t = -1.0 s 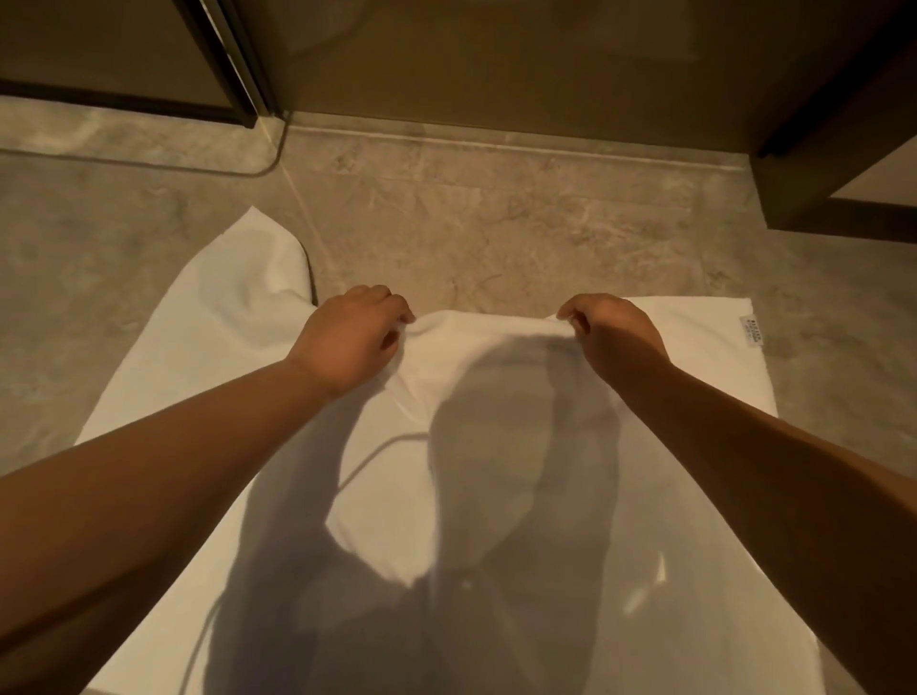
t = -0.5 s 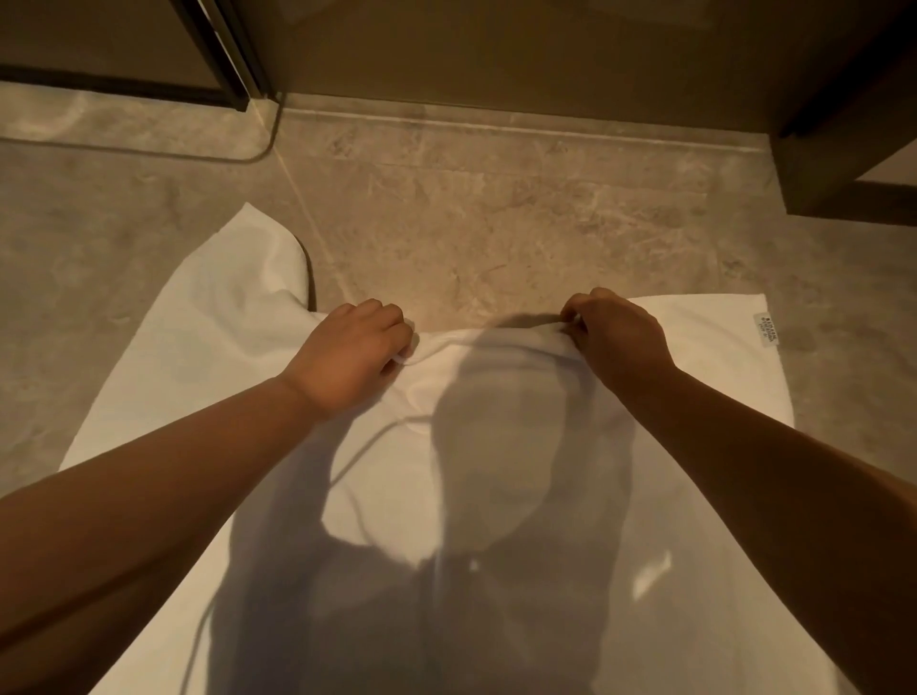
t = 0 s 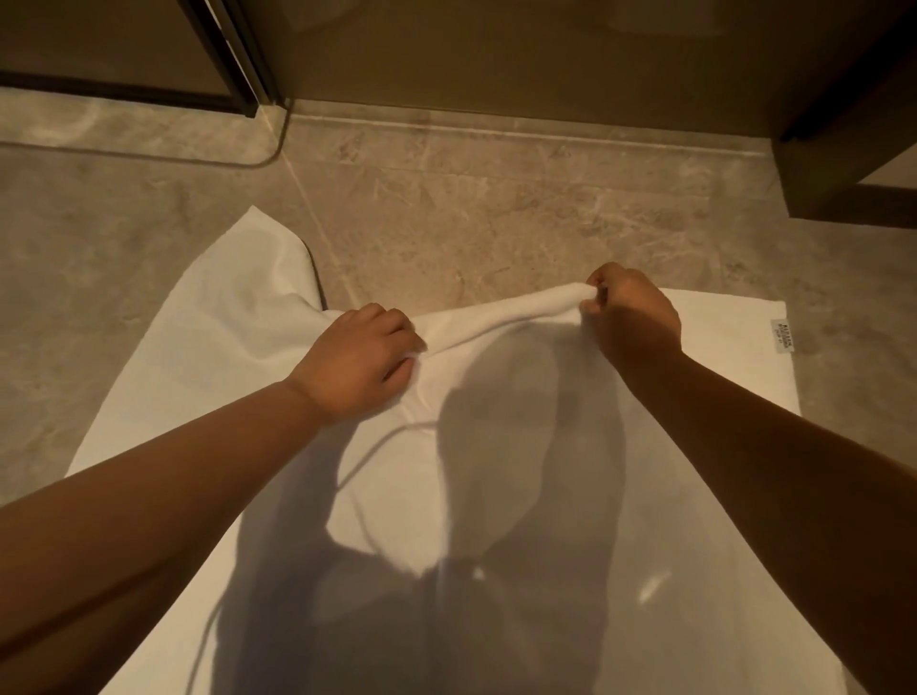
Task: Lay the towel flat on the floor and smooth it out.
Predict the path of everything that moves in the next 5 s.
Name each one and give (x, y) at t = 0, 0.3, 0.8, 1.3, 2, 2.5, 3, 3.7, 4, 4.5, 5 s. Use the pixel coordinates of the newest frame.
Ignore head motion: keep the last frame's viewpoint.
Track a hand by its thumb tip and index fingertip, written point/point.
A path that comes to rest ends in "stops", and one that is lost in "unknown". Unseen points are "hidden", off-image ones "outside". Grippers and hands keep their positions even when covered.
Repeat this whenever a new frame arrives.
white towel: (456, 480) (459, 477) (451, 482) (440, 473) (440, 471) (445, 471) (455, 447) (466, 431) (475, 417) (488, 405) (497, 398)
left hand: (413, 357)/(420, 349) (358, 292)/(372, 280) (314, 324)/(338, 311) (275, 278)/(275, 266) (379, 410)/(356, 335) (382, 470)/(370, 382) (401, 440)/(380, 363) (453, 500)/(444, 406) (473, 482)/(463, 393) (486, 469)/(476, 381) (487, 459)/(480, 372)
right hand: (588, 299)/(593, 284) (493, 368)/(484, 320) (468, 390)/(464, 328) (467, 396)/(464, 332) (480, 424)/(510, 347) (498, 463)/(544, 383) (519, 430)/(554, 351) (534, 491)/(564, 414) (555, 475)/(583, 398) (571, 463)/(597, 386) (571, 455)/(600, 380)

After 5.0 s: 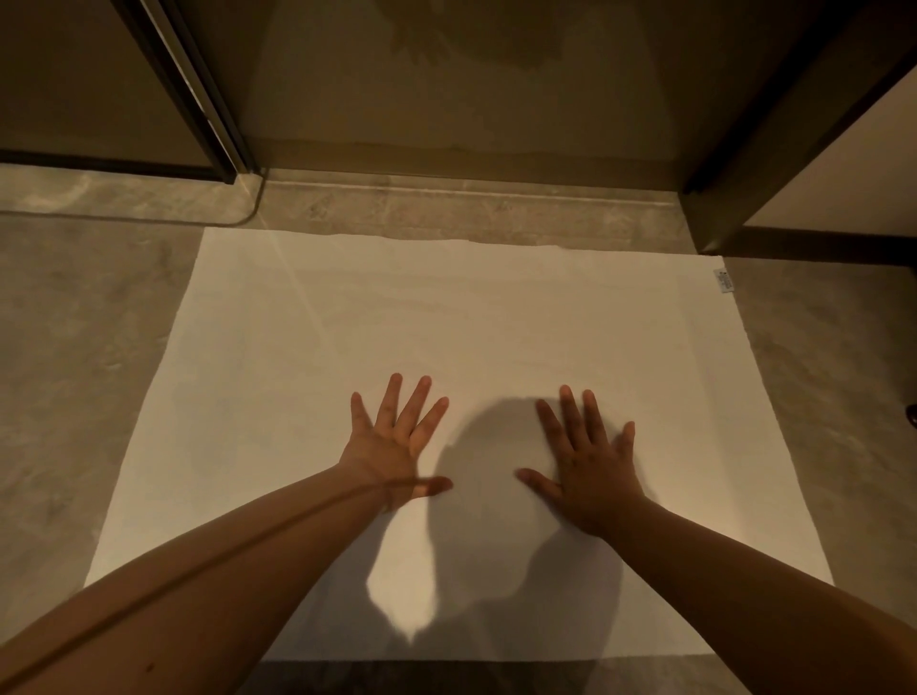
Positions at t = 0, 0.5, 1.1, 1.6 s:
left hand: (450, 476)/(439, 396) (450, 475)/(439, 394) (433, 409)/(427, 353) (410, 405)/(401, 354)
right hand: (522, 465)/(545, 398) (523, 466)/(546, 396) (443, 415)/(458, 356) (499, 389)/(526, 339)

